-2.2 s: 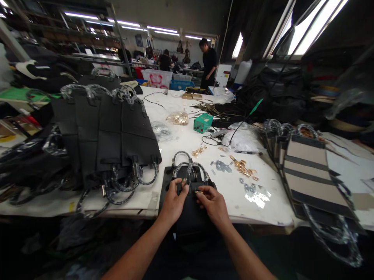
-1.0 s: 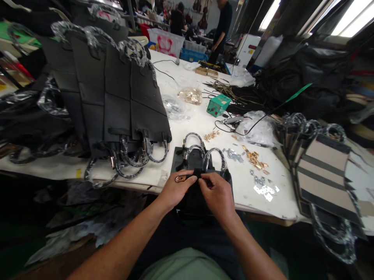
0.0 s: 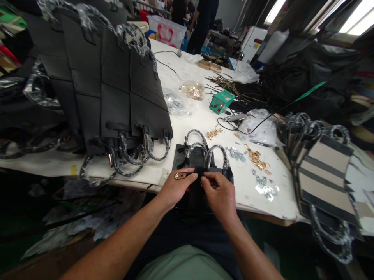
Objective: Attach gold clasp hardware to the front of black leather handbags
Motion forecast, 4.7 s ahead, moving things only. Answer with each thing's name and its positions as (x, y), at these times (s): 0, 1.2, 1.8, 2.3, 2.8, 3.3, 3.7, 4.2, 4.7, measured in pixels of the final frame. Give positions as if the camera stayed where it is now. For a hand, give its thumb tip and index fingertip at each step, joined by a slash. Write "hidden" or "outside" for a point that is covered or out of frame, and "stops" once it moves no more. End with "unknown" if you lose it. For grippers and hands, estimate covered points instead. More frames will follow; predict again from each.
black leather handbag panel with wrapped handles: (198, 193) (197, 192) (197, 193) (197, 193) (197, 194) (198, 195) (198, 193) (209, 193) (216, 195)
left hand: (198, 175)/(197, 172) (198, 174)/(196, 170) (199, 173)/(197, 170) (199, 176)/(199, 171) (198, 175)/(197, 170) (199, 176)/(198, 171) (199, 175)/(196, 170) (199, 173)/(193, 166) (207, 179)/(200, 160)
right hand: (205, 178)/(204, 176) (205, 183)/(206, 177) (204, 184)/(205, 179) (203, 180)/(204, 176) (203, 178)/(201, 177) (204, 178)/(202, 178) (206, 177)/(205, 171) (225, 175)/(223, 175) (272, 168)/(270, 168)

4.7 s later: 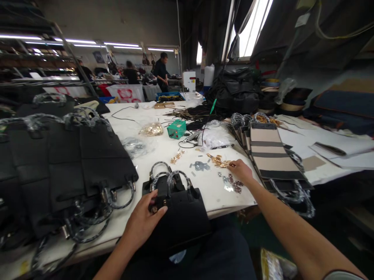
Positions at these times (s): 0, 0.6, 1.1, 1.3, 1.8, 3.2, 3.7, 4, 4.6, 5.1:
black leather handbag panel with wrapped handles: (180, 218) (178, 223) (176, 224) (177, 223) (180, 223) (181, 230) stops
small gold strap clasp: (165, 203) (165, 207) (165, 210) (165, 208) hidden (165, 225) (165, 225) (166, 225) (166, 224) hidden
small gold strap clasp: (230, 165) (195, 204) (193, 206) (192, 203) hidden (195, 201) (193, 203) (199, 199) (202, 203) (199, 199)
left hand: (165, 206)/(159, 192) (190, 195)/(196, 190) (192, 192)/(198, 189) (197, 196)/(203, 191) (203, 187)/(203, 196) (187, 202)/(183, 198) (193, 191)/(184, 196) (188, 201)/(182, 197) stops
right hand: (230, 166)/(230, 167) (196, 204)/(198, 198) (194, 206)/(194, 207) (194, 206)/(194, 206) (197, 203)/(196, 203) (197, 201)/(197, 201) (195, 206)/(192, 196) (200, 196)/(201, 190) (198, 199)/(194, 195) (196, 201)/(192, 197)

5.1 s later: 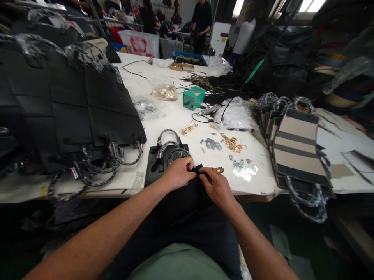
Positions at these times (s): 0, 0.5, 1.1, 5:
black leather handbag panel with wrapped handles: (184, 198) (186, 200) (188, 197) (168, 179)
left hand: (193, 174)/(189, 171) (194, 174)/(194, 175) (193, 174)/(194, 173) (169, 184)/(169, 181)
right hand: (202, 176)/(199, 172) (202, 175)/(201, 168) (203, 174)/(201, 163) (169, 187)/(168, 191)

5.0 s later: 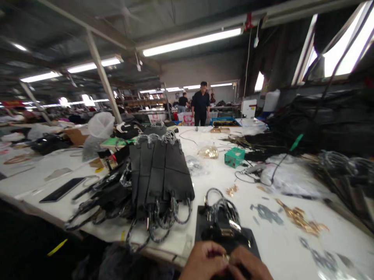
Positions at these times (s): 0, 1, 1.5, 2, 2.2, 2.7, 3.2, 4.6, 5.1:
black leather handbag panel with wrapped handles: (225, 247) (227, 251) (229, 251) (230, 260) (230, 256) (238, 269) (237, 265) (226, 249) (226, 252)
small gold strap clasp: hidden hidden hidden hidden (242, 230) (247, 239) (246, 237) hidden hidden
left hand: (227, 255)/(225, 251) (228, 257)/(229, 251) (228, 252)/(229, 246) (218, 227)/(210, 209) (218, 222)/(212, 209) (221, 228)/(223, 220) (221, 226)/(232, 226) (216, 224)/(229, 227) unknown
right hand: (229, 261)/(228, 266) (233, 248)/(231, 258) (234, 250)/(230, 244) (242, 235)/(236, 232) (247, 234)/(241, 228) (251, 242)/(243, 232) (251, 242)/(243, 234) (245, 246)/(237, 248) unknown

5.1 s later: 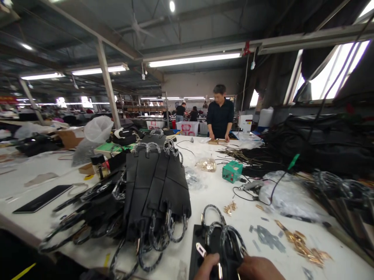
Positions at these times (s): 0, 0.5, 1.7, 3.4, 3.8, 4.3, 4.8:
black leather handbag panel with wrapped handles: outside outside hidden hidden outside (228, 277) outside

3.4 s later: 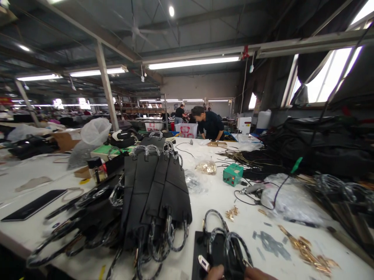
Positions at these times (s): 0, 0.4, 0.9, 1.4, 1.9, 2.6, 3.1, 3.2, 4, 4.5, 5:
small gold strap clasp: hidden outside outside (225, 279) outside outside (270, 276) (279, 277) hidden hidden hidden
small gold strap clasp: hidden hidden hidden hidden hidden outside outside (350, 271) hidden hidden hidden

